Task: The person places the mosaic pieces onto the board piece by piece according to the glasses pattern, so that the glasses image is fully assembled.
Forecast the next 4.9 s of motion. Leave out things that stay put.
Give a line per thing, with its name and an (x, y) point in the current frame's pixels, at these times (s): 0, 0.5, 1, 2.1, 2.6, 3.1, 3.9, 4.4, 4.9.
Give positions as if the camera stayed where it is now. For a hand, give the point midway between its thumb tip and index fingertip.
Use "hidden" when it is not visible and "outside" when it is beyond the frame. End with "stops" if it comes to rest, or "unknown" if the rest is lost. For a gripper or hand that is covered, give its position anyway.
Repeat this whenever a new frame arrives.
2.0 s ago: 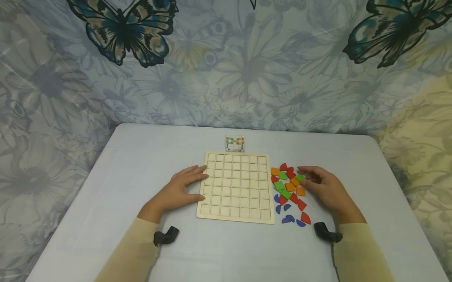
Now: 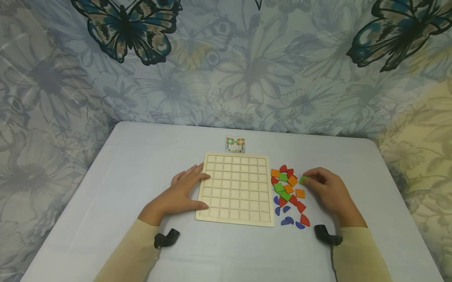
green square tile: (304, 180) (290, 172) (252, 163) (217, 166) stops
orange square tile: (292, 180) (292, 180) (292, 180) (292, 180) (292, 180) (292, 180) (292, 180) (294, 179) (303, 175)
right hand: (311, 177) (298, 171) (260, 161) (224, 164) (226, 157) (264, 143) (312, 163) (300, 176) (307, 173)

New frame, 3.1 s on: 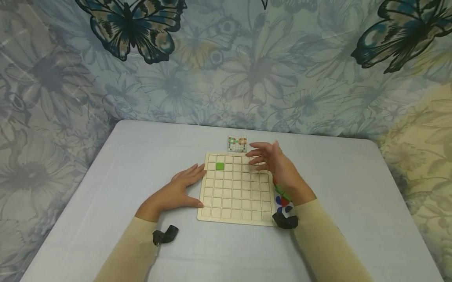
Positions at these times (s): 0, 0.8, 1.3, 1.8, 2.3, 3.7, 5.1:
orange square tile: (294, 181) (294, 181) (296, 179) (305, 175) (284, 178) (218, 183) (219, 183)
right hand: (267, 143) (315, 164) (302, 177) (309, 173) (287, 177) (225, 181) (308, 160)

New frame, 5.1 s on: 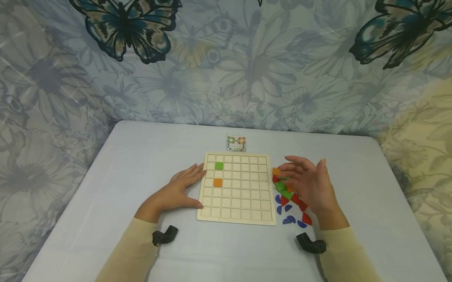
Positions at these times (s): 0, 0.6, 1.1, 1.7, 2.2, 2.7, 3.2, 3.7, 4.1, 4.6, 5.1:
orange square tile: (302, 192) (302, 192) (303, 190) (306, 188) (299, 179) (260, 181) (235, 174) (228, 174) stops
right hand: (306, 159) (320, 171) (307, 186) (307, 186) (301, 178) (264, 181) (240, 172) (234, 172) (232, 168) (248, 154) (294, 152)

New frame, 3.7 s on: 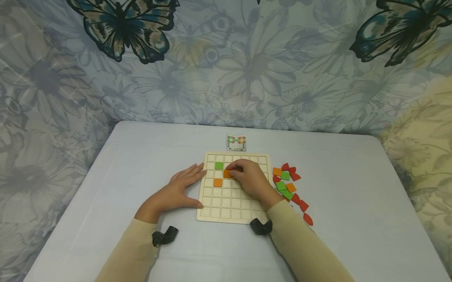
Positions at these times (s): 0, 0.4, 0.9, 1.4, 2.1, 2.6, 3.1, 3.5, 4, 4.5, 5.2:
green square tile: (285, 175) (285, 175) (285, 175) (285, 175) (285, 175) (285, 175) (286, 177) (287, 173) (266, 172) (224, 177) (209, 173)
right hand: (233, 172) (232, 168) (247, 154) (294, 151) (304, 163) (291, 176) (293, 178) (293, 173) (272, 172) (230, 175) (215, 171)

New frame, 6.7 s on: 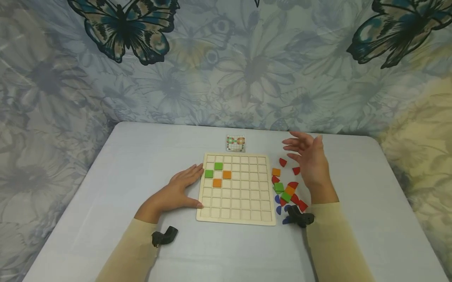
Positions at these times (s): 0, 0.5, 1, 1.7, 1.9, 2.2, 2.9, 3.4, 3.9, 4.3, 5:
red quarter-circle tile: (282, 162) (282, 162) (282, 161) (285, 156) (275, 154) (252, 160) (216, 164) (210, 164) stops
right hand: (308, 133) (297, 152) (290, 163) (290, 155) (282, 153) (259, 157) (222, 160) (216, 162) (216, 158) (230, 138) (290, 138)

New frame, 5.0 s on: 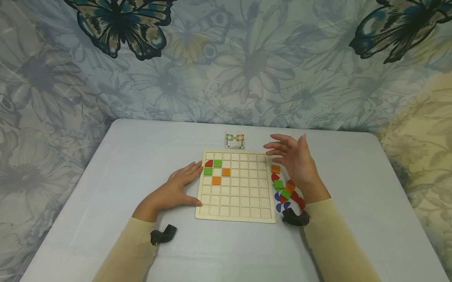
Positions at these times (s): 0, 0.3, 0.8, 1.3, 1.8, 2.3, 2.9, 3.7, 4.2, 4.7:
red quarter-circle tile: (294, 169) (294, 169) (294, 169) (297, 168) (292, 167) (291, 168) (292, 164) (244, 163) (228, 160) (226, 163)
right hand: (290, 135) (313, 143) (309, 159) (302, 170) (301, 169) (296, 169) (294, 166) (250, 163) (234, 160) (231, 160)

